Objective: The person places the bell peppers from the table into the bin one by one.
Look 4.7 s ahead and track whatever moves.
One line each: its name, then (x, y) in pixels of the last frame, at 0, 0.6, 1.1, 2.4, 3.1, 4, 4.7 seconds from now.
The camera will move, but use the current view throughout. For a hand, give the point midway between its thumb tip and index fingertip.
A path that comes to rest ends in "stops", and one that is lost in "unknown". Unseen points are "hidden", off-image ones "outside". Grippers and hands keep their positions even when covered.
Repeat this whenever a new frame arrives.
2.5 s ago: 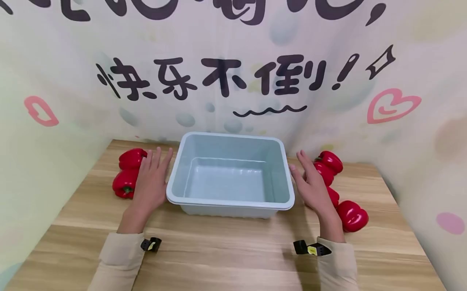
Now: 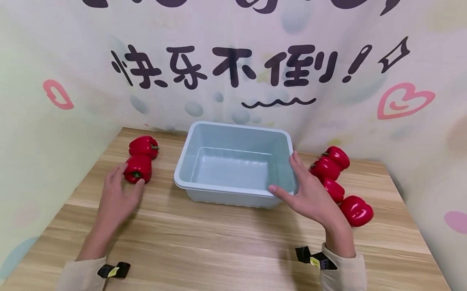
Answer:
red bell pepper: (138, 170) (138, 170) (138, 170) (138, 170) (138, 167) (140, 167) (141, 160)
left hand: (134, 171) (133, 168) (136, 165) (137, 166) (144, 161) (146, 162) (146, 154)

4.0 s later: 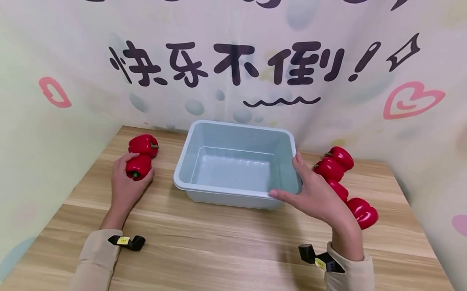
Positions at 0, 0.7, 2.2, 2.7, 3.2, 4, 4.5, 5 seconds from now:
red bell pepper: (139, 167) (139, 160) (171, 164) (175, 164) (178, 164) (182, 164) (182, 165) (253, 167)
left hand: (145, 162) (145, 153) (179, 163) (182, 164) (184, 164) (188, 164) (190, 164) (193, 165)

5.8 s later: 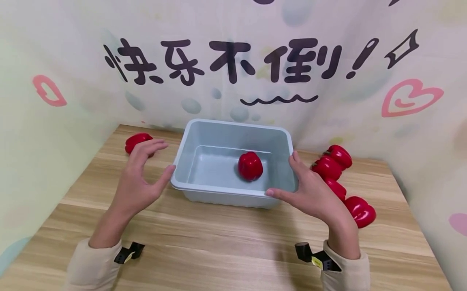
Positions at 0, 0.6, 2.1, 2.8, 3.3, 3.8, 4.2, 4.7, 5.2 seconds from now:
red bell pepper: (138, 143) (138, 143) (138, 143) (143, 143) (144, 142) (143, 143) (142, 145) (141, 151) (145, 153)
left hand: (170, 156) (148, 150) (137, 149) (141, 139) (144, 136) (145, 138) (144, 141) (142, 146) (147, 149)

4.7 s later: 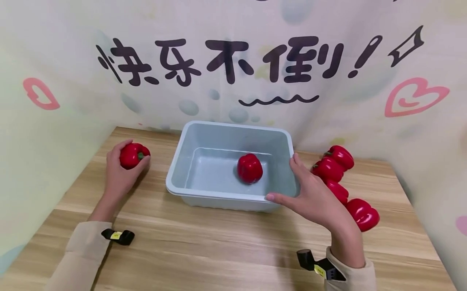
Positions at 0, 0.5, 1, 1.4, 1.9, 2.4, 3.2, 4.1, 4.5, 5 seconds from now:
red bell pepper: (135, 156) (138, 158) (142, 162) (146, 162) (146, 166) (147, 168) (158, 175) (165, 172) stops
left hand: (138, 148) (143, 152) (149, 155) (154, 156) (153, 160) (153, 162) (166, 170) (173, 169) stops

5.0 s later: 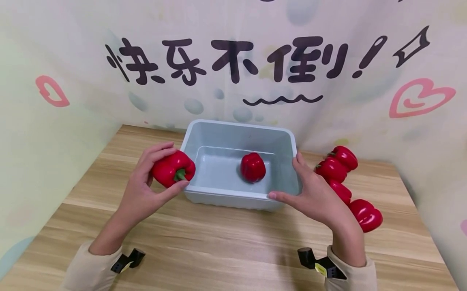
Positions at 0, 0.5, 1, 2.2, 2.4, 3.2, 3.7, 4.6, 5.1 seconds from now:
red bell pepper: (174, 169) (176, 170) (176, 169) (224, 160) stops
left hand: (179, 168) (182, 167) (183, 167) (184, 166) (183, 165) (188, 160) (188, 161) (192, 162) (192, 161)

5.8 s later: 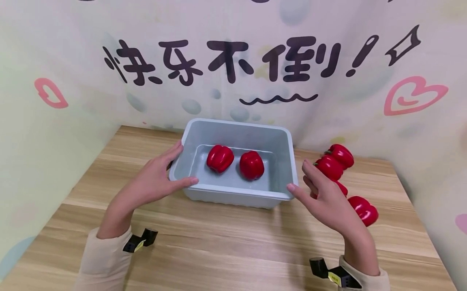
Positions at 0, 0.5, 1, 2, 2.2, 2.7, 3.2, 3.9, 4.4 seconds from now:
right hand: (294, 173) (297, 179) (316, 188) (342, 217) (349, 221) (366, 223) (365, 217) (362, 204) (359, 201)

